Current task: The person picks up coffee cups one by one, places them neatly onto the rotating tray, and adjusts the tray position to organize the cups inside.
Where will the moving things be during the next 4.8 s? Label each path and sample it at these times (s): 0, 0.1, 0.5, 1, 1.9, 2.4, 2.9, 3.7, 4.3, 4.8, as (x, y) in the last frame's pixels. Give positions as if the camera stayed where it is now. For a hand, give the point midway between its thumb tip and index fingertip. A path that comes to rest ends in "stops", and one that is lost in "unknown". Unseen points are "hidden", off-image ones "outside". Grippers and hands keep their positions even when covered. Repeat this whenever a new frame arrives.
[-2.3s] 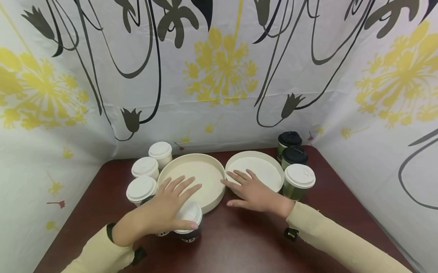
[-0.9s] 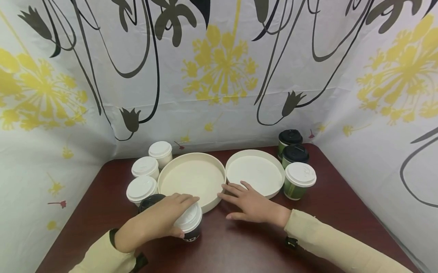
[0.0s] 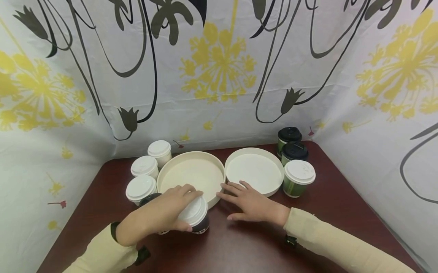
dark coffee cup with white lid: (196, 216) (196, 213) (198, 202) (199, 189) (202, 184) stops
left hand: (201, 211) (202, 209) (205, 197) (205, 184) (209, 178) (211, 180) (212, 178) (211, 174) (189, 180) (172, 199)

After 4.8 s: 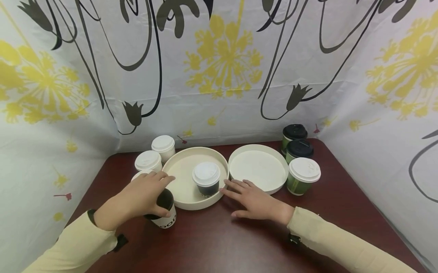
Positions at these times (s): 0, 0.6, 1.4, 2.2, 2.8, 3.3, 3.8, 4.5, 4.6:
dark coffee cup with white lid: (207, 179) (207, 179) (207, 179) (207, 179) (201, 182) (198, 184) (194, 184) (185, 185) (185, 185)
left hand: (176, 195) (169, 202) (176, 202) (212, 224) (212, 223) (209, 221) (212, 218) (218, 221) (218, 221)

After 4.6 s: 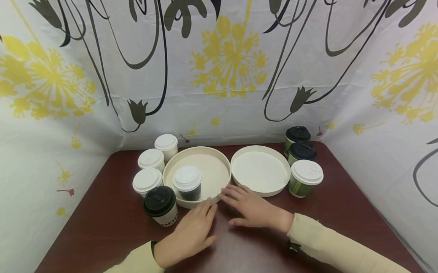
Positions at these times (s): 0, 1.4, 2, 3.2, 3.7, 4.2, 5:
dark coffee cup with white lid: (188, 184) (176, 179) (175, 175) (174, 167) stops
white coffee cup with black lid: (162, 207) (162, 207) (162, 207) (162, 207) (162, 207) (164, 207) (170, 202)
left hand: (220, 221) (212, 219) (216, 219) (193, 206) (172, 205) (169, 203) (171, 198)
right hand: (228, 209) (233, 200) (230, 203) unknown

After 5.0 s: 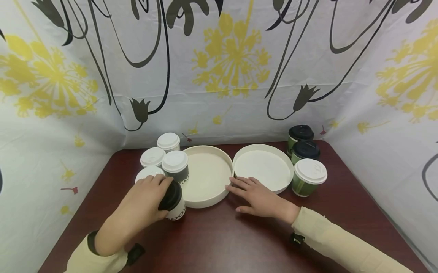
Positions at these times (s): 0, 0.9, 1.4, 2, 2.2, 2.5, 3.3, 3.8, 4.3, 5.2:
white coffee cup with black lid: (172, 201) (191, 180) (193, 182) (193, 183) (193, 184) (193, 184) (191, 185) stops
left hand: (173, 196) (195, 174) (199, 176) (198, 178) (197, 179) (197, 179) (196, 180) (196, 180) (198, 180) (227, 217)

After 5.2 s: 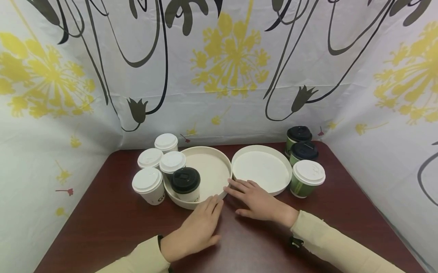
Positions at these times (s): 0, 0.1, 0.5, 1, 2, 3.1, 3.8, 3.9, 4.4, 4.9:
dark coffee cup with white lid: (174, 166) (174, 166) (174, 166) (174, 163) (177, 158) (184, 154) (190, 152) stops
white coffee cup with black lid: (187, 185) (187, 185) (187, 185) (183, 184) (175, 181) (173, 174) (173, 168) stops
left hand: (226, 219) (226, 219) (226, 219) (222, 217) (213, 211) (211, 212) (203, 216) (203, 215) (194, 200) (159, 178)

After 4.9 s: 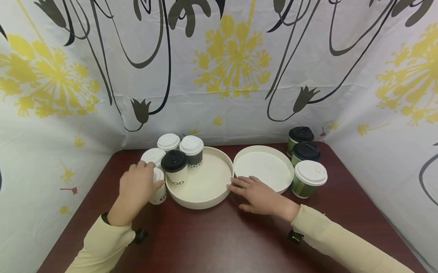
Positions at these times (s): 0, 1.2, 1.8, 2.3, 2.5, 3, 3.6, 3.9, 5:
white coffee cup with white lid: (152, 185) (153, 186) (152, 186) (155, 185) (156, 184) (162, 182) (181, 175) (186, 177) (190, 182)
left hand: (161, 177) (158, 177) (156, 175) (158, 174) (161, 173) (166, 171) (185, 169) (192, 168) (195, 174)

